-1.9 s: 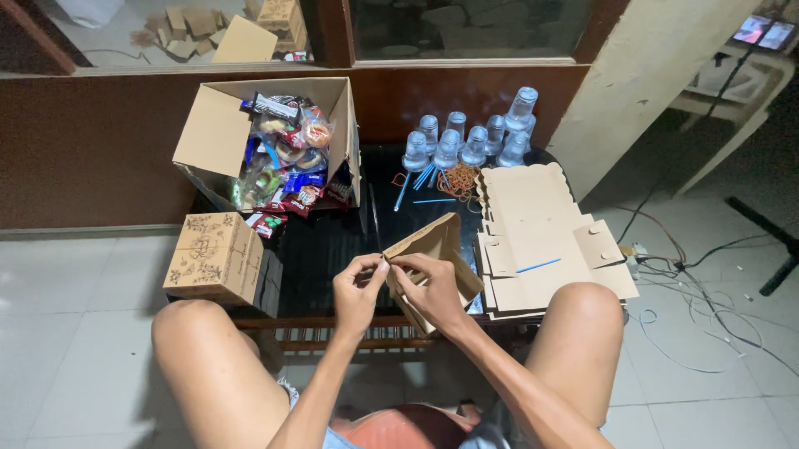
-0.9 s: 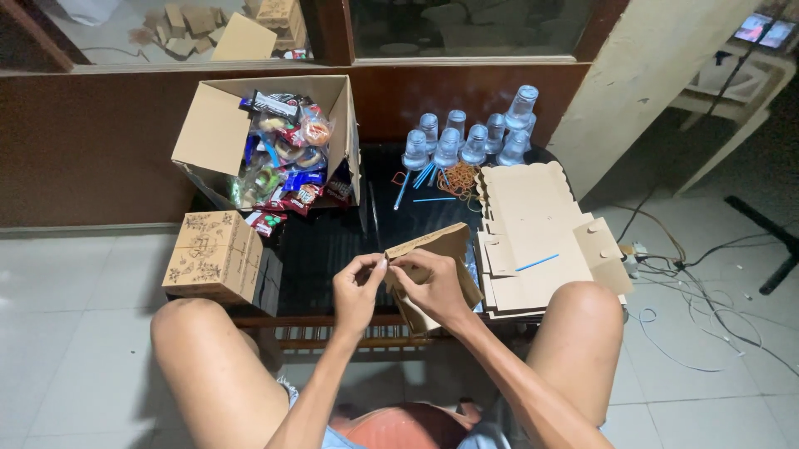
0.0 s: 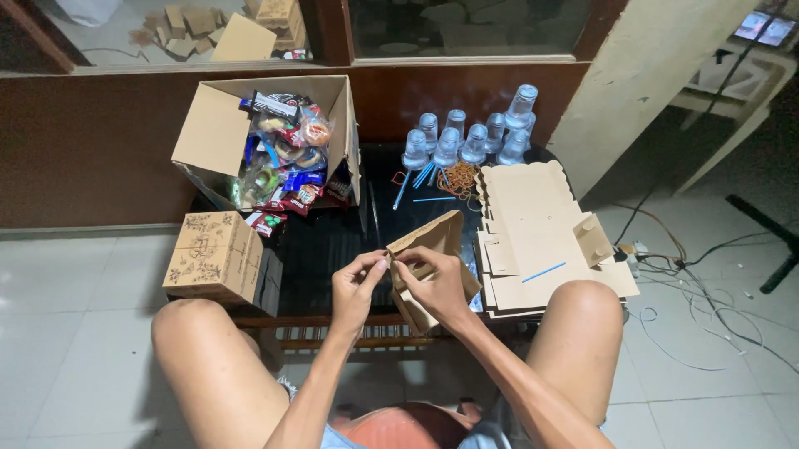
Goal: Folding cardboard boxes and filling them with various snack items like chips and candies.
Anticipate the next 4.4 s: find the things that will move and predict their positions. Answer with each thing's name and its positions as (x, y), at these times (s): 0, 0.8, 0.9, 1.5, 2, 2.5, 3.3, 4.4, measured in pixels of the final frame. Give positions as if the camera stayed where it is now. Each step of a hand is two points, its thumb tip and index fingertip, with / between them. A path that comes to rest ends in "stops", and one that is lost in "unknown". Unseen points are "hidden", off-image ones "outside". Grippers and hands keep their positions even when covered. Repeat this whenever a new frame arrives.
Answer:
left hand: (387, 262)/(391, 259) (386, 259)/(384, 246) (386, 260)/(385, 245) (391, 264)/(387, 247) (391, 265)/(386, 247) (396, 267)/(386, 249) (394, 266)/(385, 252) (404, 280)/(397, 252)

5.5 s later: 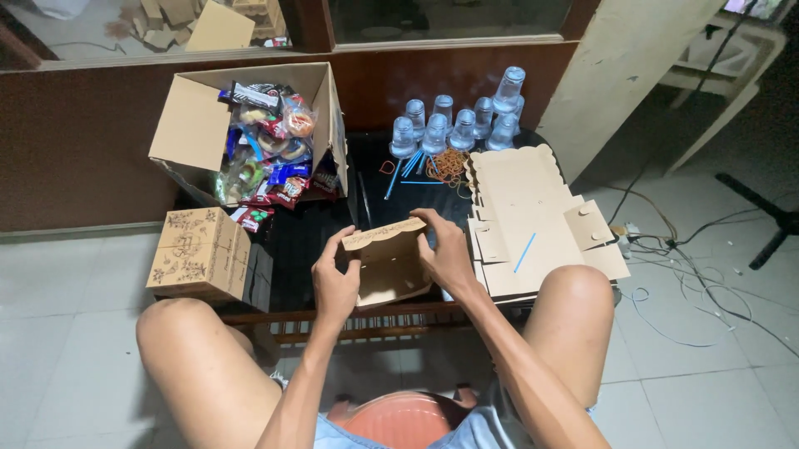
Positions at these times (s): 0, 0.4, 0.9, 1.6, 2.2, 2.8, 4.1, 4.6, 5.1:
small scallop-lidded cardboard box: (390, 262) (379, 259) (358, 267) (345, 268) (343, 267) (344, 263) stops
left hand: (358, 258)/(356, 227) (355, 248)/(339, 234) (397, 265)/(386, 261) (385, 255)/(387, 257) (378, 253)/(380, 255) (379, 254)/(379, 253) (386, 258)/(386, 255) (381, 260)/(384, 255) (374, 254)/(374, 247)
right hand: (423, 237)/(410, 213) (415, 239)/(406, 215) (388, 258)/(376, 235) (386, 264)/(373, 232) (392, 260)/(380, 234) (383, 258)/(384, 232) (385, 258)/(389, 230) (386, 256)/(391, 227) (384, 255)/(386, 240)

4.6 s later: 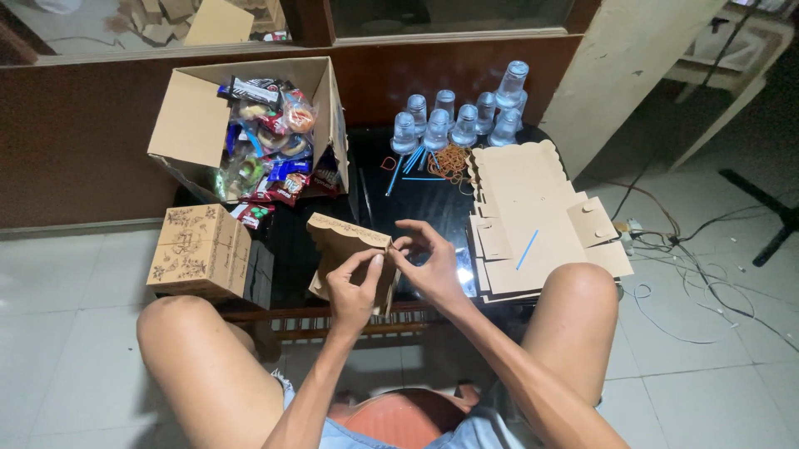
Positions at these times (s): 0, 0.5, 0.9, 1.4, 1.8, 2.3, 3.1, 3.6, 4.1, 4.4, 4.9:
small scallop-lidded cardboard box: (351, 263) (350, 261) (350, 260) (349, 261) (350, 261) (351, 259) (368, 268) (398, 251) (393, 254) (388, 255) (385, 263)
left hand: (381, 257)/(385, 252) (374, 251)/(375, 244) (378, 255)/(382, 254) (375, 253)/(382, 255) (379, 256)/(385, 257) (381, 260)/(387, 261) (404, 273)/(401, 253) (414, 311)/(410, 284) (407, 308)/(405, 295) (417, 291)/(411, 292) (378, 265)/(380, 255)
right hand: (387, 254)/(392, 224) (385, 253)/(387, 237) (387, 256)/(381, 247) (386, 256)/(384, 250) (386, 255)/(386, 252) (381, 265)/(387, 258) (410, 244)/(409, 231) (440, 215)/(444, 202) (424, 232)/(431, 210) (395, 246)/(393, 239) (385, 260)/(383, 255)

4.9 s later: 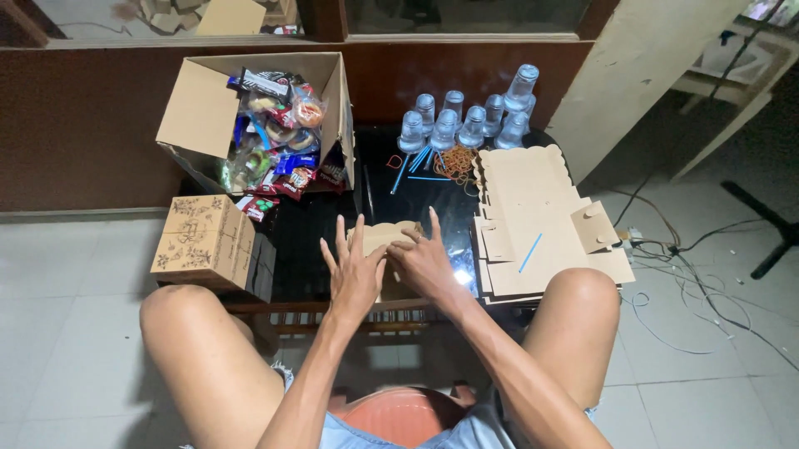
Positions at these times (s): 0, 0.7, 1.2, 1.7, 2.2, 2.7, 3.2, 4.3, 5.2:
small scallop-lidded cardboard box: (390, 261) (392, 260) (400, 241) (395, 234) (391, 236) (393, 240) (407, 238) stops
left hand: (383, 262)/(385, 252) (371, 255)/(368, 247) (389, 285)/(391, 280) (386, 283)/(387, 276) (383, 268)/(362, 235) (384, 270)/(366, 235) (384, 271)/(366, 236) (389, 269)/(372, 235) (392, 266)/(381, 231)
right hand: (389, 258)/(387, 253) (414, 245)/(413, 241) (403, 248)/(411, 247) (427, 278)/(424, 273) (423, 245)/(432, 227) (496, 249)/(512, 232) (507, 258)/(521, 250) (476, 253)/(500, 210) (404, 288)/(408, 287)

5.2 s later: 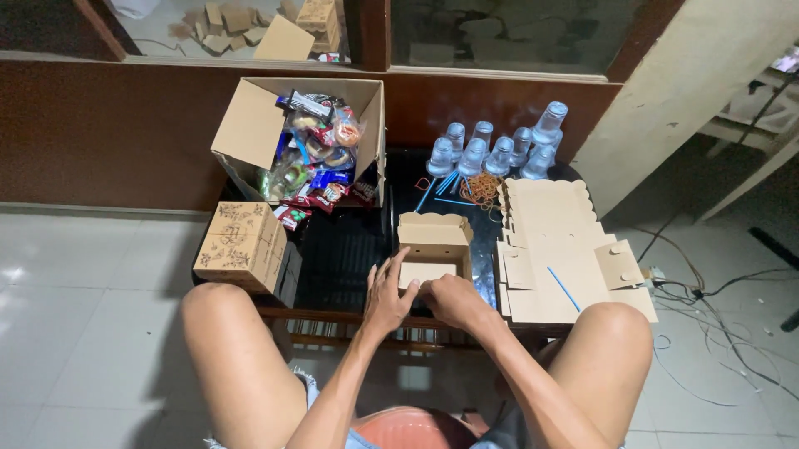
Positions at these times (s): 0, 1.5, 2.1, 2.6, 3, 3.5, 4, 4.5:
clear sealed water cup: (549, 122) (552, 118) (554, 123) (564, 176) (497, 250) (467, 252) (446, 270) (444, 272)
right hand: (427, 305)/(430, 304) (530, 119)/(541, 107) (531, 132)/(549, 111) (552, 184)/(570, 160) (514, 244)/(518, 221) (461, 241)/(470, 221) (433, 278)/(435, 254) (434, 281)/(436, 263)

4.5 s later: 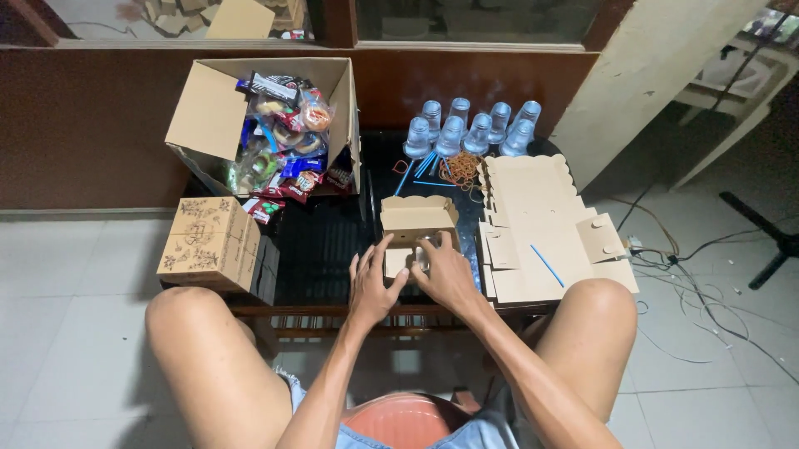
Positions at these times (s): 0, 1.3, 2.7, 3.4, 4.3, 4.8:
bun in a clear and blue wrapper: (282, 132) (282, 132) (282, 132) (280, 134) (283, 124) (328, 164)
left hand: (409, 270)/(393, 234) (407, 273)/(391, 234) (383, 260)/(374, 231) (281, 144)/(265, 146) (263, 117)/(258, 110) (303, 167)/(300, 153)
right hand: (415, 266)/(416, 247) (419, 279)/(416, 263) (418, 255)/(447, 215) (413, 245)/(451, 204) (414, 242)/(453, 201) (430, 228)/(453, 194)

